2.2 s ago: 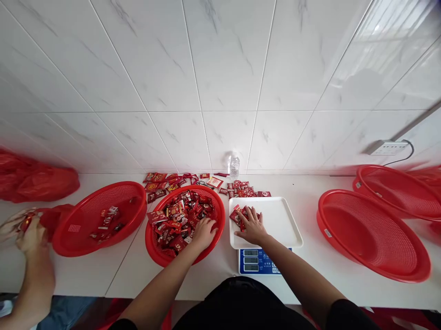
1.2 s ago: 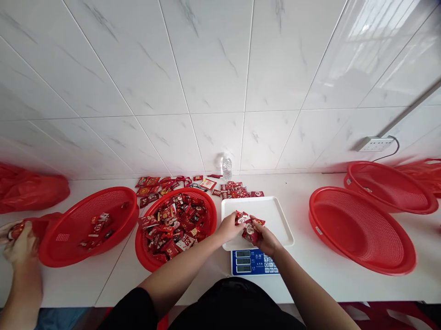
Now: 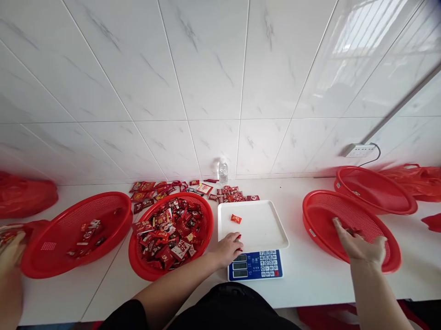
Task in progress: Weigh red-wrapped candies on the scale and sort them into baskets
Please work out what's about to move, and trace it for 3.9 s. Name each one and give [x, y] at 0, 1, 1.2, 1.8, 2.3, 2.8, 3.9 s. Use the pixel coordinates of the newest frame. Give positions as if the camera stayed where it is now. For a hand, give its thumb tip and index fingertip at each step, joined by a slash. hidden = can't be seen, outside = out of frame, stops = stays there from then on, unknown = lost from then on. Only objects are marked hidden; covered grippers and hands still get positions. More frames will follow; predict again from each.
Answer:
small orange-red candy: [236, 219] [237, 248] [272, 239] [321, 226] stops
left hand: [241, 253]/[244, 252] [240, 253]/[243, 251] [224, 232]/[228, 231] [195, 242]/[196, 225] [185, 239]/[191, 236] [209, 219]/[209, 216] unknown
right hand: [370, 230]/[352, 221] [244, 242]/[241, 240] [276, 233]/[273, 230] [302, 251]/[301, 238] [255, 246]/[249, 232] [249, 243]/[245, 235] [245, 249]/[241, 243]

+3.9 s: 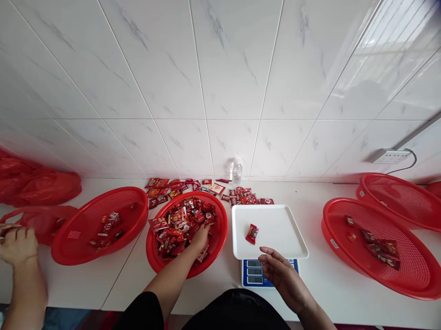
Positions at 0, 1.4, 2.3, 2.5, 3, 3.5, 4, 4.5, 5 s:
right hand: [268, 256]/[262, 249] [267, 256]/[262, 249] [271, 255]/[267, 249] [265, 253]/[260, 249] [255, 240]/[252, 233] [270, 240]/[269, 233] [263, 251]/[259, 240] [262, 253]/[258, 237] [253, 257]/[249, 243]

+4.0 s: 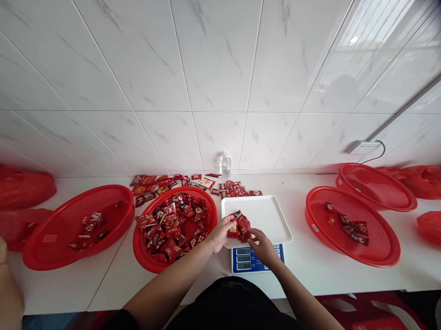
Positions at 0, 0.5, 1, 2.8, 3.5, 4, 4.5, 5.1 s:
left hand: [236, 221]/[236, 215] [226, 221]/[229, 219] [194, 240]/[195, 231] [202, 231]/[201, 229] [188, 220]/[189, 221] unknown
right hand: [250, 240]/[246, 231] [249, 242]/[245, 228] [240, 246]/[237, 234] [250, 259]/[245, 251] [246, 257]/[241, 250] [249, 258]/[244, 251] [249, 257]/[244, 250] [229, 234]/[233, 215]

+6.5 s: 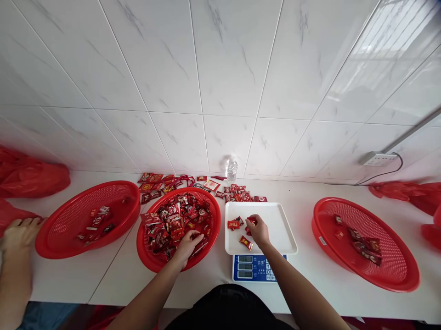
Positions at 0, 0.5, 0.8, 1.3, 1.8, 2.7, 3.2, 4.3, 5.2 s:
handful of red-wrapped candies: [250, 226] [271, 246] [291, 265] [301, 270] [291, 269] [252, 246] [249, 253] [262, 261] [267, 268]
red candy packet: [235, 223] [235, 224] [240, 222] [250, 242] [244, 227] hidden hidden hidden hidden
small red and gold candy: [246, 242] [246, 242] [246, 242] [251, 245] [243, 243] [237, 248] [235, 252] hidden hidden
left hand: [204, 235]/[200, 235] [229, 228]/[231, 221] [238, 229]/[239, 219] [250, 248]/[250, 241] [248, 237]/[248, 232] [251, 233]/[242, 217] [253, 249]/[251, 230] [207, 242]/[209, 225] [231, 218]/[228, 214]
right hand: [247, 219]/[248, 219] [267, 226]/[266, 233] [282, 241]/[281, 248] [284, 245]/[282, 251] [275, 240]/[271, 242] [253, 222]/[245, 223] [244, 233]/[245, 231] [264, 247]/[264, 244] [265, 249]/[266, 245]

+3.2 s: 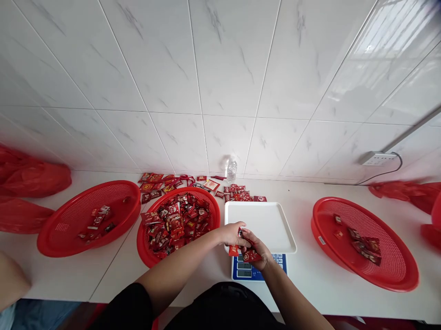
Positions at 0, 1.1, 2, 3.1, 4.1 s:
handful of red-wrapped candies: [246, 249] [262, 260] [265, 263] stops
cluster of red candy packets: hidden hidden [226, 219] [239, 223] [239, 223]
left hand: [252, 248]/[250, 229] [207, 241]/[208, 224] [230, 216]/[227, 213] [204, 234]/[202, 226] [223, 221]/[220, 218]
right hand: [243, 232]/[243, 230] [262, 245]/[263, 243] [263, 248]/[264, 244] stops

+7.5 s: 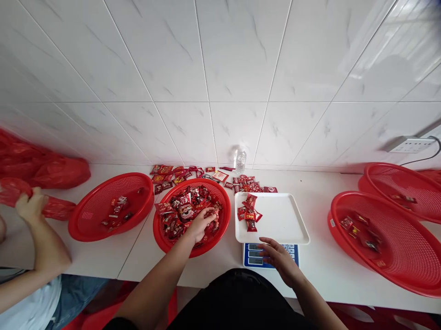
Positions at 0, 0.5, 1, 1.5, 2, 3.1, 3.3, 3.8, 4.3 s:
bunch with large red and cream packet: [210, 218] [258, 257] [256, 259] [264, 258] [263, 258] [259, 256] [260, 259] [259, 262] [261, 264]
dark red snack packet: hidden hidden hidden hidden hidden [242, 232] [249, 237] [253, 241] [254, 243]
left hand: [218, 215]/[217, 211] [259, 253]/[262, 235] [252, 241]/[257, 227] [219, 213]/[216, 202] [217, 226]/[217, 209] [235, 231]/[235, 215] [245, 240]/[247, 223] [234, 223]/[235, 220] [220, 226]/[219, 226]
right hand: [265, 243]/[261, 239] [261, 242]/[251, 241] [259, 244]/[248, 243] [268, 244]/[257, 243] [268, 244]/[257, 241] [260, 247]/[254, 230] [259, 251]/[252, 240] [260, 253]/[254, 249] [261, 254]/[257, 253]

